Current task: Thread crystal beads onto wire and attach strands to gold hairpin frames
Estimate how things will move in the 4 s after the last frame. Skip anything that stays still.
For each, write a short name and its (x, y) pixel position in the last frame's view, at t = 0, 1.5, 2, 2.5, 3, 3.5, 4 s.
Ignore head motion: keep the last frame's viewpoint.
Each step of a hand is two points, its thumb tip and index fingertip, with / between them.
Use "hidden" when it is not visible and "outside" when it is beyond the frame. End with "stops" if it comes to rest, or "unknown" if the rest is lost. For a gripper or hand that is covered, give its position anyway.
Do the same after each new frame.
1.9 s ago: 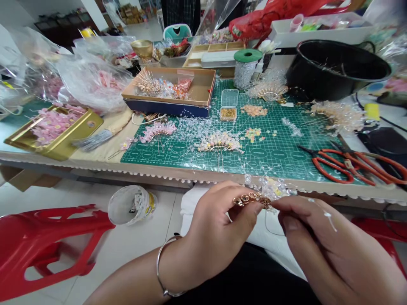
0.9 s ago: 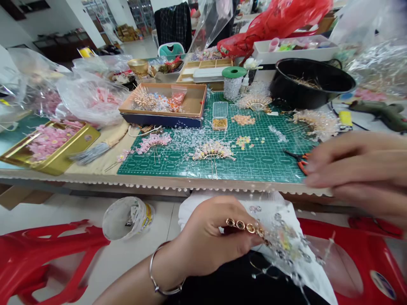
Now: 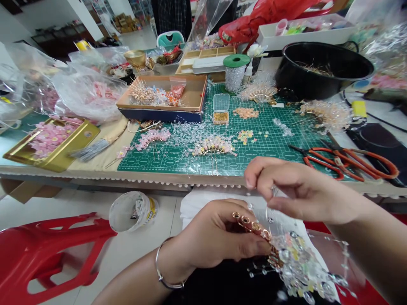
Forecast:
gold hairpin frame with crystal beads: (286, 254) (287, 260) (287, 259) (240, 153) (326, 58) (383, 26) (363, 40)
large orange-handled scissors: (359, 158) (359, 158) (359, 158) (359, 158) outside outside (399, 63)
left hand: (286, 259)/(265, 247) (287, 265)/(265, 252) (279, 257)/(262, 248) (238, 157)/(231, 171) (314, 68)/(309, 73) (373, 35)/(355, 49) (351, 43)/(340, 56)
right hand: (265, 203)/(275, 206) (282, 228)/(273, 241) (278, 219)/(277, 238) (368, 154)/(363, 154) outside (389, 80)/(387, 78) (375, 79)/(379, 76)

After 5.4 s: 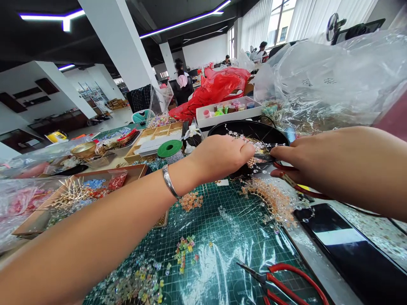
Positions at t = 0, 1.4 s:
gold hairpin frame with crystal beads: (249, 151) outside

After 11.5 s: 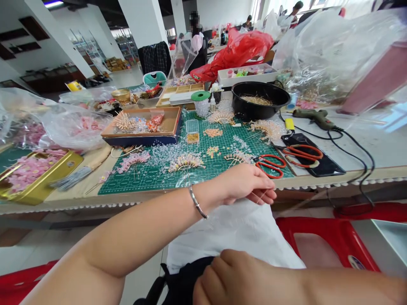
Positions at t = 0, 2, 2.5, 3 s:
large orange-handled scissors: (298, 154) hidden hidden (296, 164)
thin gold wire: (294, 208) (295, 180) (295, 181) hidden
left hand: (275, 185)/(274, 192) (280, 190)/(277, 201) (288, 209)/(282, 216) (280, 189)/(281, 203)

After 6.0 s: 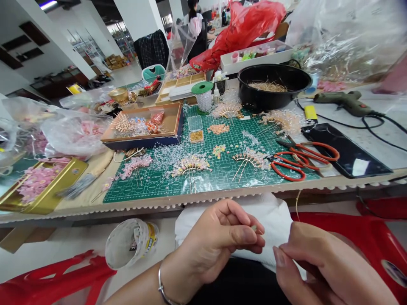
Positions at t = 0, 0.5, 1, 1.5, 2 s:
small pale green bead: (254, 228) (257, 234) (256, 233) (256, 235) (260, 240)
left hand: (262, 239)/(245, 224) (266, 245)/(246, 229) (265, 243)/(247, 229) (264, 245)/(248, 230) (268, 251)/(252, 233)
right hand: (280, 253)/(284, 265) (279, 254)/(271, 265) (277, 250)/(289, 274) (276, 246)/(288, 269) (275, 248)/(272, 263)

